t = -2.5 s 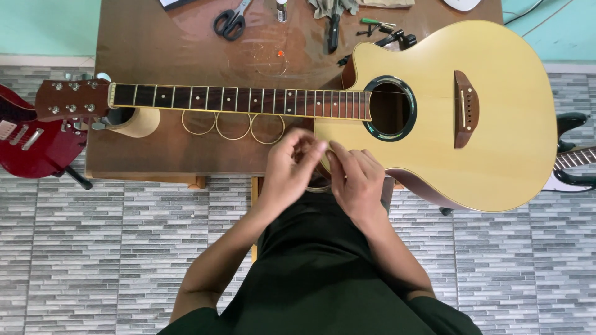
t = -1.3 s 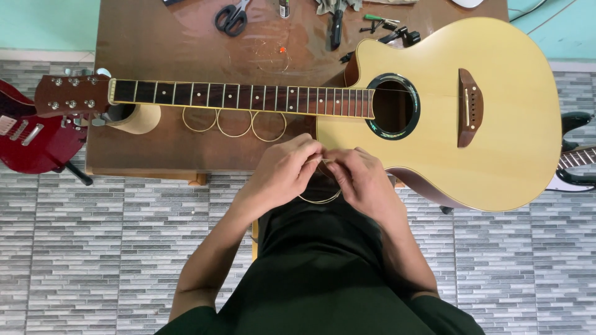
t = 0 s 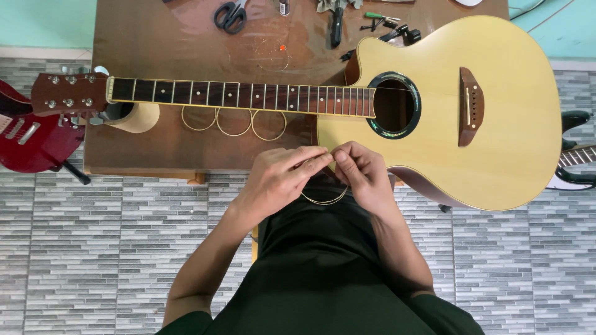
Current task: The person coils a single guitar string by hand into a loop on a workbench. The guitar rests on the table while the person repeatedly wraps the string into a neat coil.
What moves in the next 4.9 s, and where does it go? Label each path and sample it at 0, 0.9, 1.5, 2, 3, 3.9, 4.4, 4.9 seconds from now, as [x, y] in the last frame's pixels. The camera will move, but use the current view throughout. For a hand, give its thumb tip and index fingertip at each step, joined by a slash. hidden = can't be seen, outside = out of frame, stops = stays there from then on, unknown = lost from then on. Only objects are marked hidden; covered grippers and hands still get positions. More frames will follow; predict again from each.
coiled bronze guitar string: [323, 180] [325, 178] [327, 179] [323, 185] [327, 191] [330, 179] [329, 180] [327, 184]
left hand: [316, 159]/[333, 157] [324, 155]/[320, 158] [330, 159]/[334, 157] [319, 167]/[325, 171] [324, 171]/[330, 179] [321, 164]/[330, 157] [313, 166]/[329, 162] [327, 169]/[327, 165]
right hand: [339, 152]/[329, 162] [336, 156]/[333, 151] [341, 158]/[335, 162] [330, 171]/[325, 169] [330, 175]/[325, 172] [342, 161]/[340, 159] [336, 164]/[332, 165] [334, 167]/[330, 168]

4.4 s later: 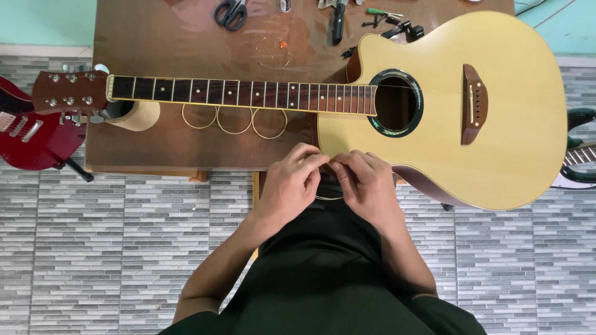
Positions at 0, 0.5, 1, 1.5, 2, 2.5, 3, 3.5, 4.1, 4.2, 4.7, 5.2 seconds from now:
coiled bronze guitar string: [329, 179] [327, 183] [328, 185] [330, 178] [325, 182] [327, 179] [326, 182] [322, 171] [337, 169] [342, 165] [337, 167] [333, 173]
left hand: [313, 164]/[329, 160] [326, 168]/[327, 164] [314, 164]/[328, 164] [323, 162]/[324, 153] [327, 161]/[330, 159] [316, 155]/[319, 159] [317, 159]/[317, 160] [313, 152]/[327, 155] [327, 183]/[336, 171] [337, 200]/[346, 182] [316, 174]/[302, 156] [331, 151]/[349, 144]
right hand: [335, 162]/[332, 164] [334, 166]/[329, 167] [339, 162]/[334, 165] [345, 160]/[340, 163] [339, 164]/[332, 161] [342, 166]/[343, 157] [344, 163]/[343, 163] [334, 169]/[342, 155] [359, 161]/[356, 161] [364, 156]/[363, 156] [365, 157]/[365, 154] [353, 159]/[350, 155]

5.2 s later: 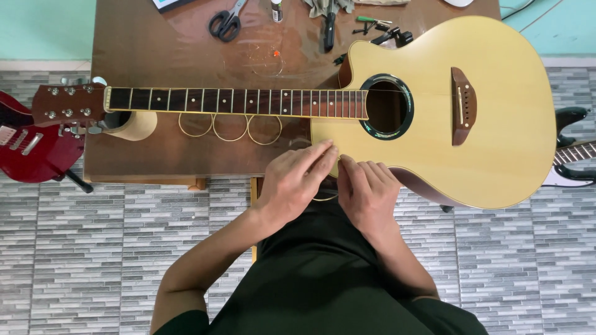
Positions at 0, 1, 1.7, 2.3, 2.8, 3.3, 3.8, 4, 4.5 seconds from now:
coiled bronze guitar string: [325, 177] [325, 178] [336, 178] [329, 179] [321, 183] [326, 186] [327, 188] [321, 192] [327, 189]
left hand: [322, 155]/[339, 148] [317, 153]/[327, 154] [308, 157]/[292, 138] [325, 167]/[334, 165] [322, 167]/[323, 176] [338, 176]/[314, 136] [319, 172]/[331, 165] [320, 191]/[326, 181] [315, 175]/[303, 146]
right hand: [345, 162]/[341, 158] [343, 157]/[337, 156] [361, 156]/[357, 155] [350, 163]/[345, 164] [339, 165]/[334, 164] [350, 164]/[343, 164] [346, 166]/[340, 167] [331, 177]/[328, 180] [348, 165]/[346, 167]

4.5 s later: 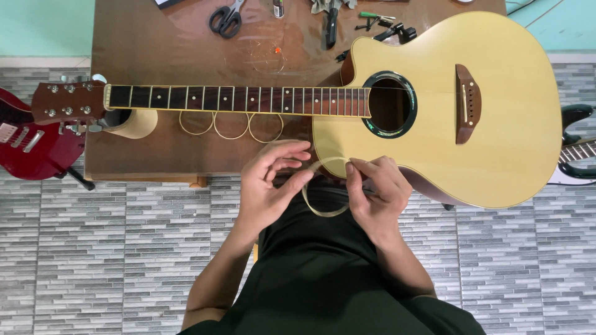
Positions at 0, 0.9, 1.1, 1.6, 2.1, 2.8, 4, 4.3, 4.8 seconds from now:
coiled bronze guitar string: [329, 187] [327, 186] [326, 188] [325, 190] [326, 193] [325, 187] [314, 200] [324, 207] [321, 197]
left hand: [316, 173]/[305, 143] [314, 163]/[329, 159] [323, 167]/[325, 168] [327, 177]/[329, 166] [322, 179]/[330, 165] [313, 162]/[325, 156] [322, 201]/[291, 191] [302, 140]/[317, 186] [317, 176]/[320, 168]
right hand: [350, 163]/[348, 164] [343, 162]/[340, 159] [342, 165]/[333, 165] [347, 170]/[344, 169] [343, 173]/[339, 177] [342, 170]/[340, 171] [329, 181]/[326, 181] [337, 179]/[335, 184] [338, 176]/[336, 177]

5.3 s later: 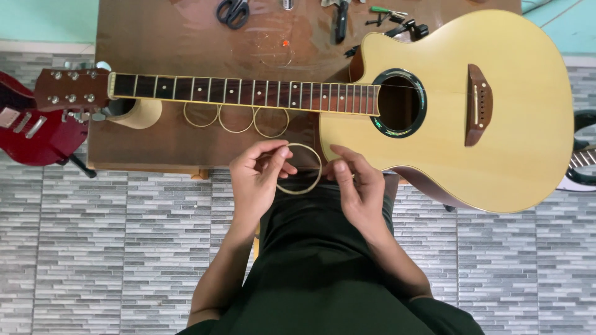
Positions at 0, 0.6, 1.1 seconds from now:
coiled bronze guitar string: [297, 168] [260, 166] [269, 120]
left hand: [285, 149]/[287, 144] [244, 152]/[245, 151] [244, 149]/[250, 147]
right hand: [340, 162]/[331, 148] [272, 176]/[266, 177] [284, 123]/[277, 121]

